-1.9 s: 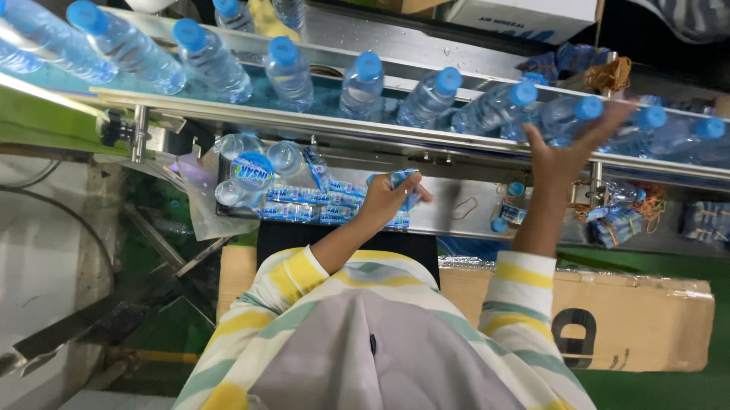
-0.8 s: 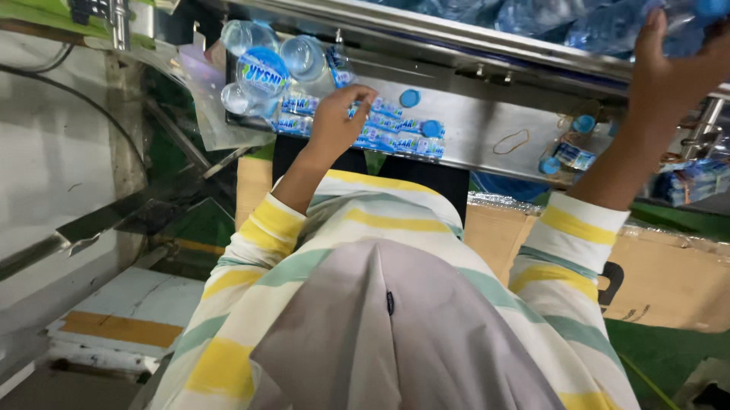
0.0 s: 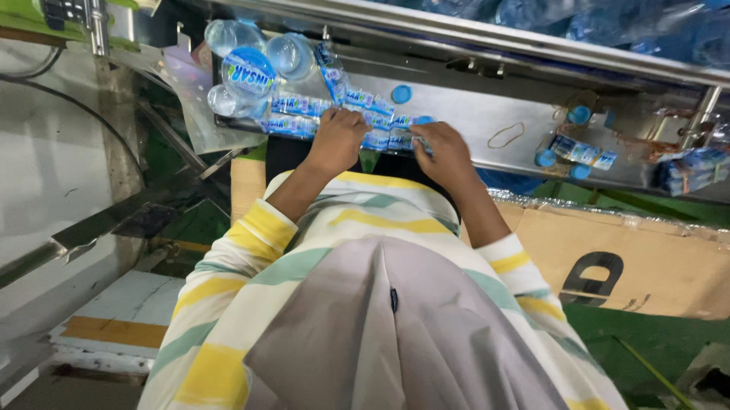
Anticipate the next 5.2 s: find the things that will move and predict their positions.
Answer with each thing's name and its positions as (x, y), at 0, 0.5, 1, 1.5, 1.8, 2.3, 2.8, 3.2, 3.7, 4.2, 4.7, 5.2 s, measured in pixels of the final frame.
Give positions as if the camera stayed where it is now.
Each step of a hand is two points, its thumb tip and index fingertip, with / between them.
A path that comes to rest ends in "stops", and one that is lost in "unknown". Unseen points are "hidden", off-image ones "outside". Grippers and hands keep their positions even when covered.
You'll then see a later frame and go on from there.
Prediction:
stack of blue bottle labels: (397, 140) (389, 144) (406, 138) (522, 96) (531, 82) (532, 94) (547, 81) (560, 77) (564, 94) (599, 81) (573, 97) (592, 77)
blue bottle label sleeve: hidden hidden hidden hidden (523, 86) outside hidden hidden hidden hidden hidden hidden
left hand: (361, 137)/(365, 133) (370, 140)/(370, 130) (399, 112)/(409, 105) (515, 82)/(521, 90) (524, 96)/(521, 92) (523, 71)/(523, 98) (529, 79)/(537, 82) (562, 93)/(541, 82) (547, 80)/(557, 94) (581, 84)/(574, 84) (577, 70)/(563, 96) (582, 76)/(580, 71)
right hand: (417, 141)/(413, 127) (412, 142)/(414, 137) (420, 147)/(420, 141) (500, 97)/(518, 84) (533, 89)/(542, 86) outside (713, 20)/outside (671, 75)/outside outside (716, 13)/outside (700, 27)/(707, 38) (656, 10)/outside

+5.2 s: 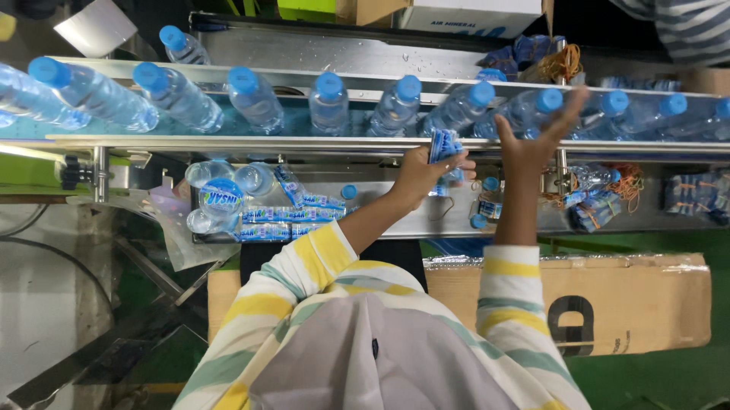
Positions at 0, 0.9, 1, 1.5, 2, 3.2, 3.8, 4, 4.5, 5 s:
stack of blue bottle labels: (444, 159) (431, 169) (436, 169) (434, 172) (451, 165) (444, 162) (440, 167) (439, 168) (442, 172) (464, 170)
left hand: (467, 157)/(467, 154) (443, 141)/(454, 168) (443, 142)/(457, 171) (444, 151)/(456, 173) (470, 158)/(472, 161) (468, 150)/(461, 161) (463, 148)/(460, 170) (460, 145)/(460, 169) (449, 171)/(463, 172) (478, 171)/(488, 167)
right hand: (500, 112)/(579, 89) (489, 102)/(517, 58) (498, 91)/(533, 56) (517, 96)/(598, 77) (549, 112)/(629, 117) (535, 104)/(626, 88) (539, 109)/(536, 110) (528, 98)/(529, 101) (572, 97)/(579, 87) (571, 109)/(675, 79)

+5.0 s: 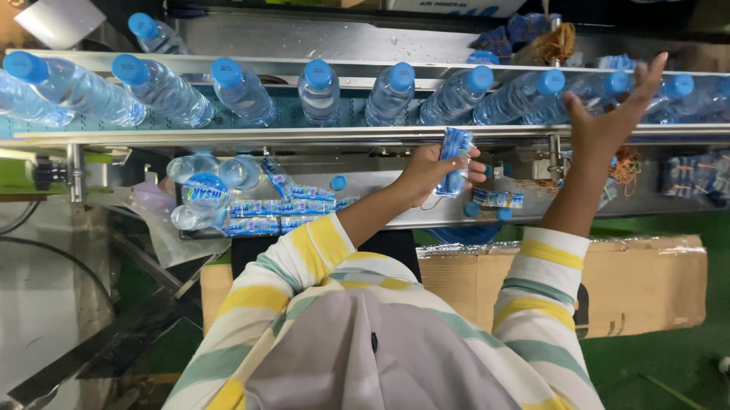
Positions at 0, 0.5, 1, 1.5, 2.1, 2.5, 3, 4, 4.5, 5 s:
stack of blue bottle labels: (454, 159) (485, 154) (478, 160) (492, 150) (495, 154) (493, 151) (494, 161) (495, 160) (507, 158) (498, 161)
left hand: (468, 159)/(478, 155) (505, 139)/(501, 147) (494, 147)/(503, 159) (523, 138)/(505, 146) (514, 149)/(522, 149) (512, 136)/(503, 154) (504, 154)/(519, 156) (514, 155)/(524, 159) (534, 143)/(520, 155) (516, 155)/(525, 154)
right hand: (564, 93)/(671, 59) (510, 153)/(523, 154) (553, 84)/(593, 70) (549, 128)/(566, 125) (569, 95)/(636, 66) (533, 148)/(542, 147) (585, 96)/(666, 60) (622, 90)/(678, 66) (547, 152)/(556, 151) (580, 90)/(636, 64)

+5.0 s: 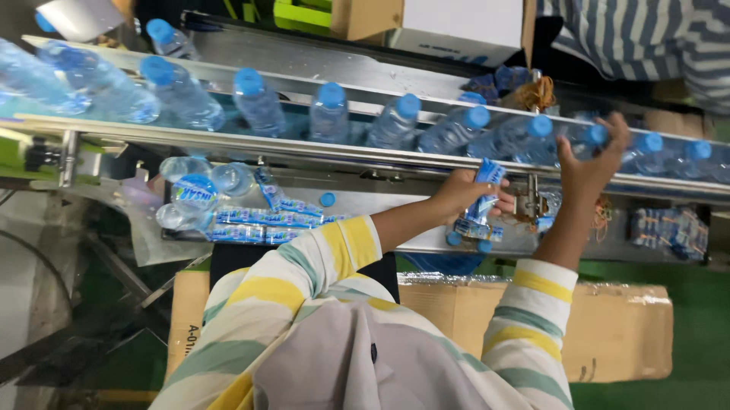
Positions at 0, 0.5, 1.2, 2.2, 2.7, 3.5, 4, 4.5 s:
left hand: (501, 187)/(509, 187) (507, 167)/(488, 185) (499, 175)/(498, 190) (505, 181)/(505, 201) (521, 198)/(521, 203) (519, 171)/(503, 187) (512, 160)/(511, 194) (496, 193)/(510, 196)
right hand: (560, 135)/(609, 117) (534, 169)/(542, 172) (564, 127)/(595, 122) (617, 142)/(683, 139) (640, 144)/outside (537, 181)/(538, 184) (582, 127)/(590, 138) (633, 128)/(635, 130)

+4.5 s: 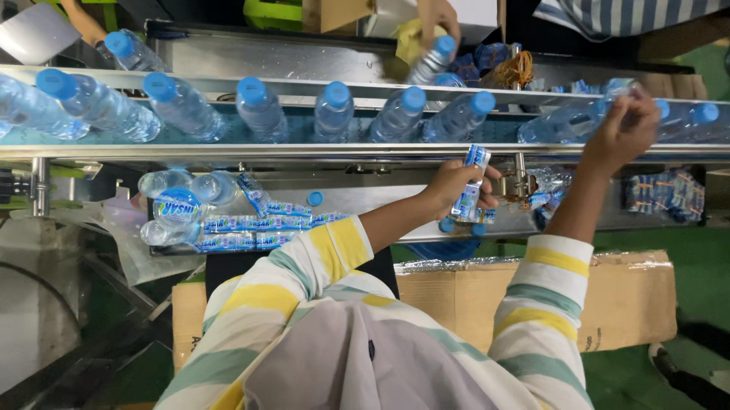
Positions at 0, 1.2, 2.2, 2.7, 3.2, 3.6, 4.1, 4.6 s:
stack of blue bottle labels: (470, 182) (475, 178) (465, 179) (460, 179) (461, 174) (454, 181) (457, 173) (450, 177)
left hand: (482, 177)/(496, 179) (497, 162)/(491, 169) (480, 174)/(490, 170) (487, 151)/(486, 176) (474, 170)/(485, 161) (482, 153)/(480, 174) (476, 162)/(482, 161) (475, 149)/(473, 176)
right hand: (615, 97)/(618, 99) (504, 169)/(515, 169) (510, 122)/(583, 79) (543, 127)/(549, 133) (529, 118)/(612, 90) (511, 135)/(523, 141) (493, 115)/(581, 76) (531, 113)/(534, 114)

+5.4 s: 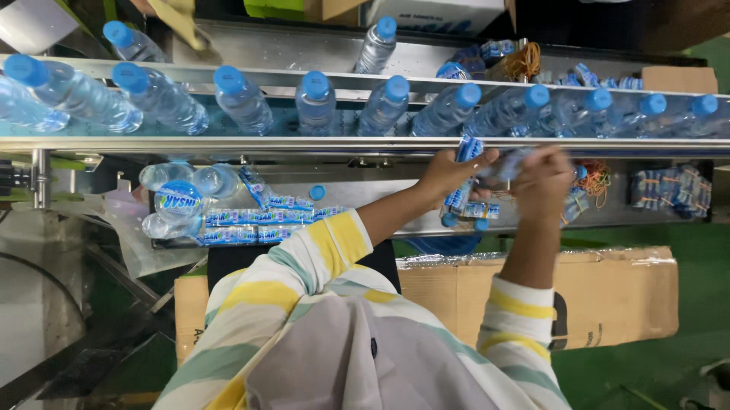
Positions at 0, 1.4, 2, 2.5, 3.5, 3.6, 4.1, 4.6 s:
stack of blue bottle labels: (463, 173) (461, 178) (465, 186) (478, 175) (466, 177) (464, 183) (458, 184) (465, 185)
blue bottle label sleeve: hidden hidden hidden hidden (501, 168) (548, 125) (639, 81) (625, 110)
left hand: (484, 155)/(477, 165) (474, 171)/(484, 177) (480, 175)/(490, 179) (495, 159)/(484, 168) (496, 152)/(470, 173) (491, 154)/(479, 176) (474, 173)/(480, 182) (481, 182)/(493, 180)
right hand: (512, 155)/(521, 160) (583, 98)/(595, 98) (625, 106)/(667, 91) (527, 166)/(533, 161) (515, 158)/(519, 157) (556, 131)/(562, 133) (631, 98)/(623, 102) (608, 104)/(644, 89)

